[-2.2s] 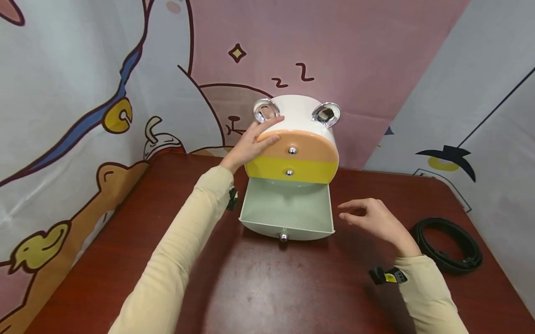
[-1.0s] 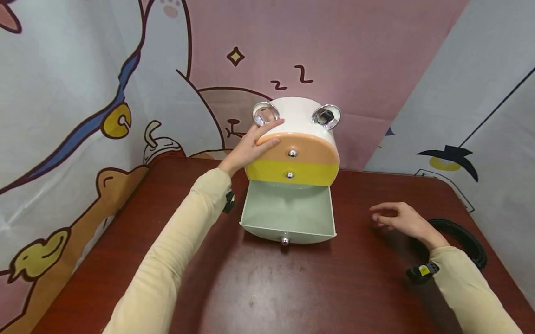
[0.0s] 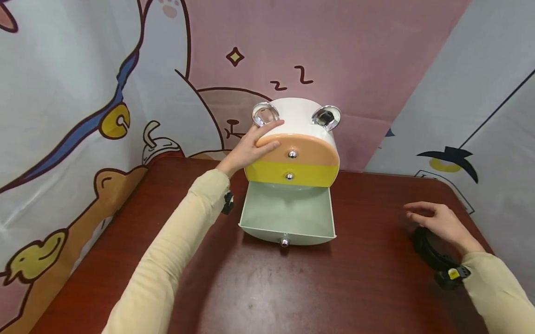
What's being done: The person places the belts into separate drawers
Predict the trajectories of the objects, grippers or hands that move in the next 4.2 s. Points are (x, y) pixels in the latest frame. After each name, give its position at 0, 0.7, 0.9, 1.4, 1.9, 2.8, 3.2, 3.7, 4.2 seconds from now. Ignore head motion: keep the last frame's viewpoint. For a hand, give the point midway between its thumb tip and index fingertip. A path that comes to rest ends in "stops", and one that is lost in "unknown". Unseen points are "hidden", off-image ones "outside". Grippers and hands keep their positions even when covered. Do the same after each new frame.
coiled black belt: (443, 250) (443, 250) (443, 250) (449, 250) (441, 247) (423, 242) (416, 238) (389, 233) (375, 228)
right hand: (414, 211) (451, 214) (460, 218) (466, 230) (459, 228) (443, 225) (436, 221) (409, 213) (395, 208)

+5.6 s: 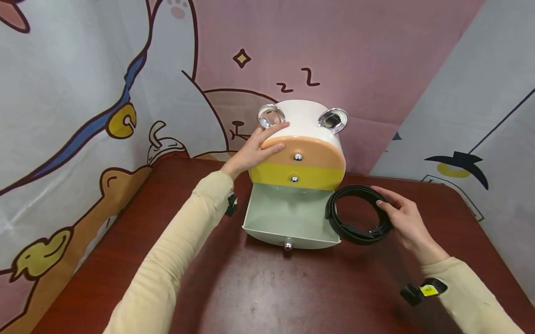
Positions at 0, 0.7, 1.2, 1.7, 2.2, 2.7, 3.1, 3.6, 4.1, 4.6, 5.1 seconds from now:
coiled black belt: (359, 214) (335, 209) (327, 208) (309, 209) (302, 211) (296, 211) stops
right hand: (380, 193) (358, 188) (350, 187) (331, 189) (322, 191) (314, 194) (313, 197) (311, 200) (311, 214) (306, 231) (302, 241)

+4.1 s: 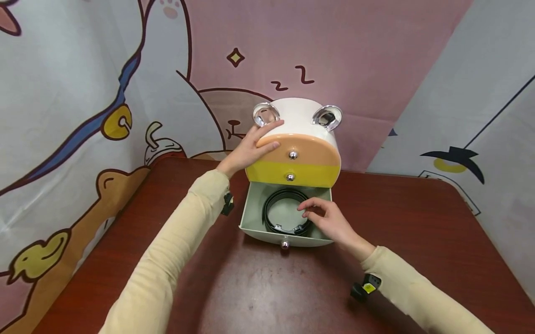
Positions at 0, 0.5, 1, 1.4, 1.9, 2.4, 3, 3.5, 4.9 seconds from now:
pale green drawer: (288, 219) (288, 219) (288, 219) (288, 219) (288, 219) (288, 217) (287, 212) (288, 208) (290, 198)
right hand: (307, 212) (301, 228) (297, 239) (293, 251) (291, 253) (290, 248) (290, 239) (290, 232) (293, 209)

